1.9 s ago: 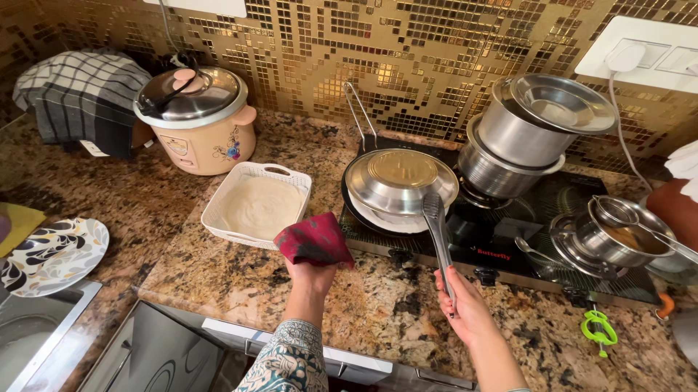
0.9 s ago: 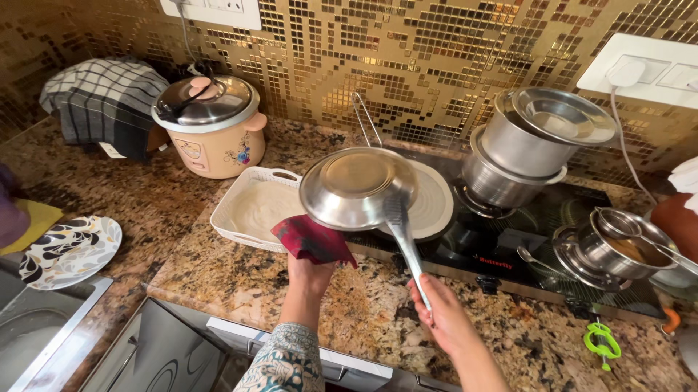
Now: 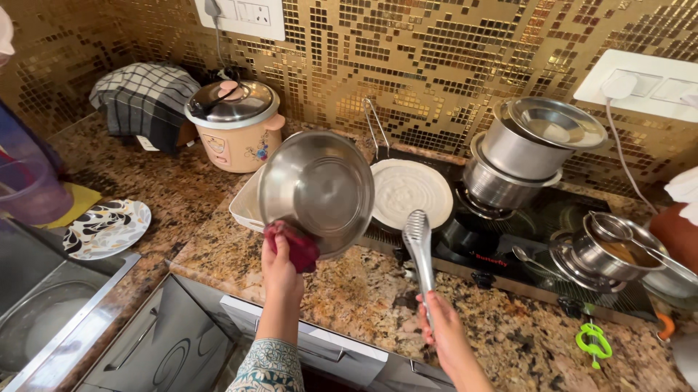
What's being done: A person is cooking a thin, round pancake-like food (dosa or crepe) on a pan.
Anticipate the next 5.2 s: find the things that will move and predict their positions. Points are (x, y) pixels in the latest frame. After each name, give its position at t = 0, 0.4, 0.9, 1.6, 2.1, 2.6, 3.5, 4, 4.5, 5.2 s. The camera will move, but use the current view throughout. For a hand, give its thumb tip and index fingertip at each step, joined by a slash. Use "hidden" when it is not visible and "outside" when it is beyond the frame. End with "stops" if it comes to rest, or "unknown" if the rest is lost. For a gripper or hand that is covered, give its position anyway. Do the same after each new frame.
round steel plate: (317, 193) (410, 206) (489, 283) (460, 294) (315, 236) (147, 276) (87, 326) (114, 321) (74, 314) (59, 314)
red patterned cloth: (294, 246) (342, 219) (431, 261) (407, 278) (243, 268) (32, 356) outside (34, 345) (0, 330) (10, 305)
steel tongs: (422, 259) (476, 270) (581, 377) (587, 355) (370, 214) (193, 241) (38, 262) (54, 258) (49, 263) (108, 260)
left hand: (278, 235)/(277, 226) (344, 226)/(357, 227) (443, 299)/(459, 293) (421, 306)/(436, 298) (264, 273)/(269, 259) (67, 342)/(67, 322) (11, 338)/(11, 334) (41, 341)/(48, 340) outside/(8, 320) outside
right hand: (427, 298)/(413, 300) (478, 309)/(456, 307) outside outside/(543, 384) (376, 258)/(364, 263) (218, 271)/(213, 282) (67, 277)/(74, 292) (78, 271)/(85, 287) (76, 274)/(84, 291) (131, 272)/(136, 288)

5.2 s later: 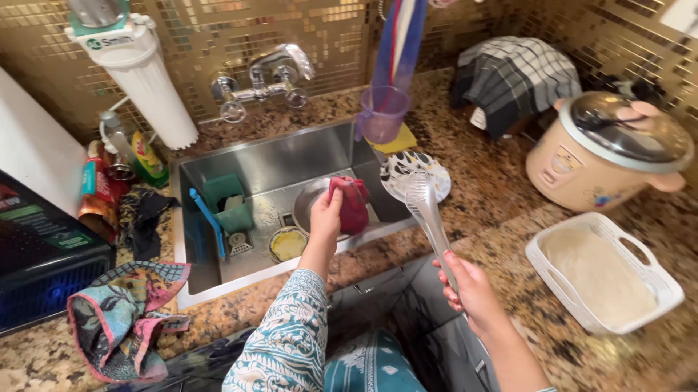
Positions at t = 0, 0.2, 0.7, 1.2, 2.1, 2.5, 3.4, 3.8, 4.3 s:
red patterned cloth: (349, 205) (389, 223) (520, 291) outside outside stops
steel tongs: (434, 226) (474, 252) (641, 376) outside outside outside outside outside outside
left hand: (340, 188)/(346, 185) (371, 199)/(377, 198) (504, 266)/(532, 273) (656, 374)/(658, 383) (654, 352)/(648, 340) (645, 361)/(643, 352) (696, 338)/outside outside outside
right hand: (448, 253)/(434, 264) (489, 283)/(471, 294) outside outside outside outside outside outside outside

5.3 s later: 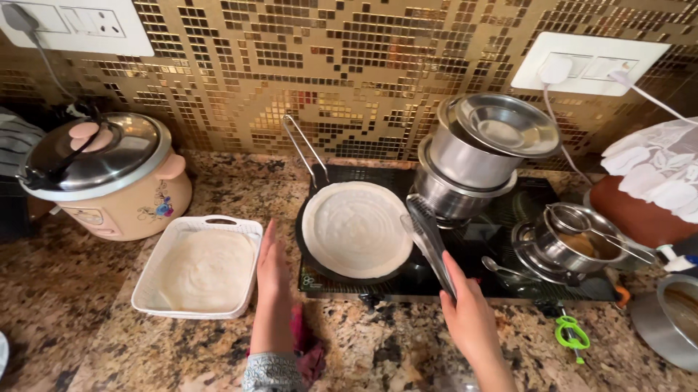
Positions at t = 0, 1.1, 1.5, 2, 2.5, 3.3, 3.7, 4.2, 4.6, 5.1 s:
steel tongs: (430, 242) (376, 264) (384, 257) (367, 201) (350, 190) (338, 210) (331, 231) (336, 257) (358, 282) (397, 274)
left hand: (280, 244)/(272, 221) (274, 274)/(261, 252) (274, 287)/(257, 262) (239, 269)/(229, 245) (225, 254)/(218, 231) (233, 247)/(227, 225) (242, 244)/(243, 224) (256, 246)/(259, 224) (260, 243)/(265, 230) (277, 246)/(280, 233)
right hand: (443, 292)/(447, 252) (402, 315)/(393, 273) (412, 306)/(403, 256) (384, 231)/(374, 199) (373, 218)/(361, 188) (363, 245)/(353, 215) (356, 268)/(348, 235) (361, 305)/(355, 266) (388, 329)/(379, 294) (427, 324)/(418, 286)

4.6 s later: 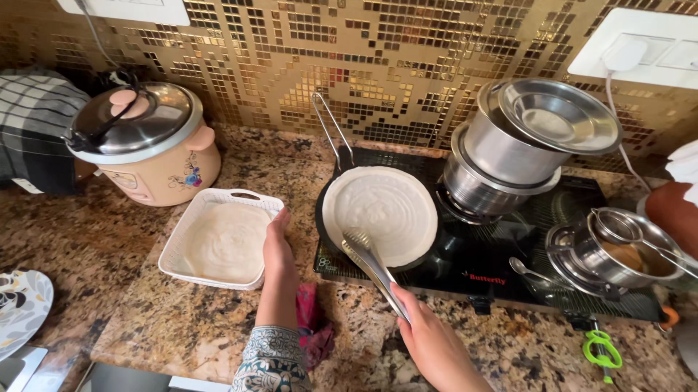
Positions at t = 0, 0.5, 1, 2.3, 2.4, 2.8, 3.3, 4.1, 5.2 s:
steel tongs: (373, 270) (415, 266) (447, 255) (408, 237) (406, 239) (401, 244) (408, 245) (428, 238) (401, 231)
left hand: (279, 221)/(286, 208) (295, 226)/(300, 213) (303, 227)/(300, 213) (276, 227)/(281, 215) (276, 228)/(281, 215) (281, 228)/(283, 216) (282, 226)/(287, 215) (285, 228)/(291, 215) (268, 231)/(266, 218)
right hand: (399, 321)/(393, 285) (441, 320)/(436, 281) (471, 311)/(470, 267) (426, 284)/(429, 245) (426, 284)/(425, 251) (419, 290)/(419, 256) (428, 293)/(428, 258) (445, 289)/(452, 250) (412, 285)/(425, 240)

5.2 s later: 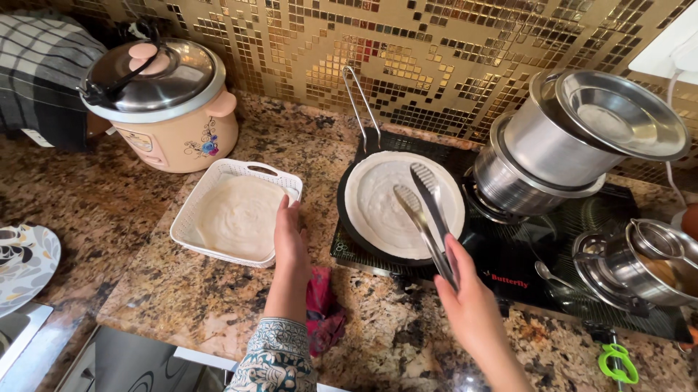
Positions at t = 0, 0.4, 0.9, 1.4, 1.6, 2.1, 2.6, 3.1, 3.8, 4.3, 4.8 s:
steel tongs: (430, 224) (407, 227) (399, 227) (395, 241) (409, 253) (432, 257) (457, 254) (430, 272) (403, 261) (383, 244) (419, 243)
left hand: (289, 210)/(286, 196) (285, 211)/(283, 197) (286, 208)/(288, 195) (296, 207)/(298, 196) (295, 207)/(299, 194) (301, 212)/(305, 198) (305, 217)/(309, 201) (304, 222)/(306, 206) (282, 226)/(288, 208) (266, 220)/(273, 203) (273, 209)/(282, 193)
right hand: (436, 282)/(454, 237) (417, 278)/(422, 241) (408, 276)/(416, 246) (407, 297)/(413, 262) (423, 307)/(429, 266) (451, 309)/(452, 271) (473, 305)/(477, 266) (457, 333)/(457, 286) (422, 316)/(424, 275) (400, 298)/(404, 259) (441, 298)/(442, 256)

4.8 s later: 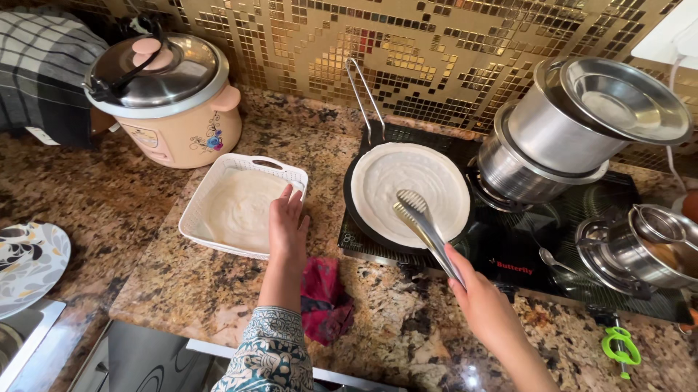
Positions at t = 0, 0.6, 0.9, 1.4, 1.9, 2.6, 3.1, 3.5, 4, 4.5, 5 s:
steel tongs: (428, 232) (466, 230) (489, 199) (478, 182) (490, 182) (518, 234) (512, 245) (545, 251) (478, 237) (518, 246) (506, 255)
left hand: (284, 202)/(290, 186) (295, 205)/(304, 186) (298, 207)/(305, 190) (292, 211)/(294, 194) (291, 212)/(292, 194) (316, 201)/(317, 190) (307, 206)/(317, 191) (305, 207)/(315, 194) (316, 205)/(329, 195) (317, 206)/(332, 198) (325, 209)/(334, 196)
right hand: (451, 285)/(451, 245) (493, 280)/(488, 242) (515, 248)/(510, 211) (502, 225)/(496, 191) (496, 226)/(513, 190) (547, 269)/(515, 268) (549, 275)/(517, 279) (588, 285)/(545, 284) (510, 284)/(484, 293) (546, 286)/(515, 295) (536, 288)/(509, 302)

